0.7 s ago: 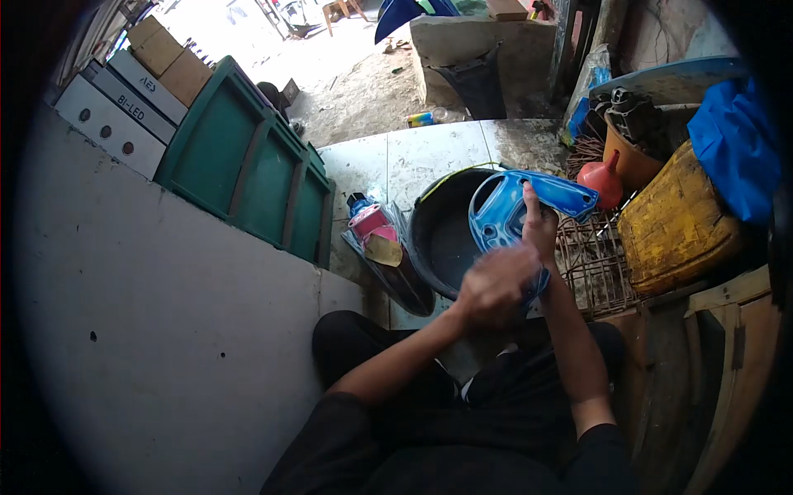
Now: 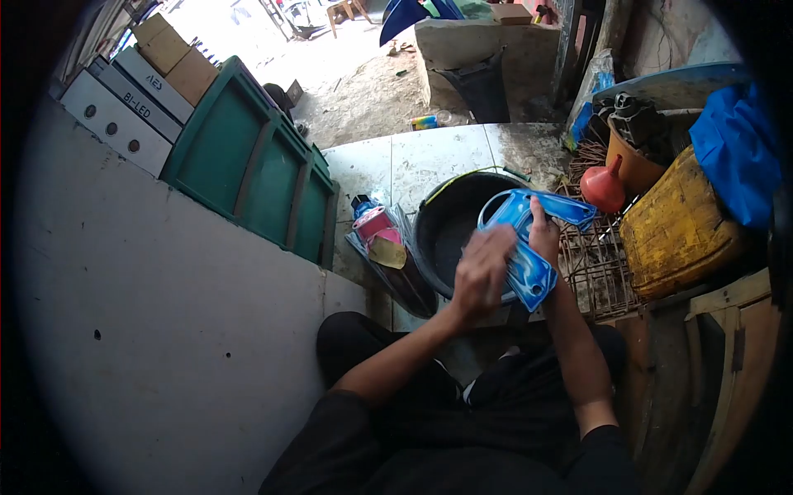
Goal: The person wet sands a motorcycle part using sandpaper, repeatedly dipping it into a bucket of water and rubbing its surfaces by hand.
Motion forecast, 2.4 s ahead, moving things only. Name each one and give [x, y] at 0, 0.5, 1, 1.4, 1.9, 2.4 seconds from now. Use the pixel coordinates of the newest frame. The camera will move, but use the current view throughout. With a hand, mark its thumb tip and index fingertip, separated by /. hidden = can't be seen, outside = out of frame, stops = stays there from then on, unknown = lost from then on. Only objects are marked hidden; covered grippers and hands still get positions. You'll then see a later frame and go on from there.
small piece of sandpaper: [494, 254] [515, 287] [505, 273] [519, 295] [488, 242] [513, 289]
left hand: [509, 265]/[515, 239] [524, 299]/[538, 274] [518, 284]/[528, 259] [531, 318]/[550, 297] [495, 245]/[505, 225] [522, 299]/[537, 277]

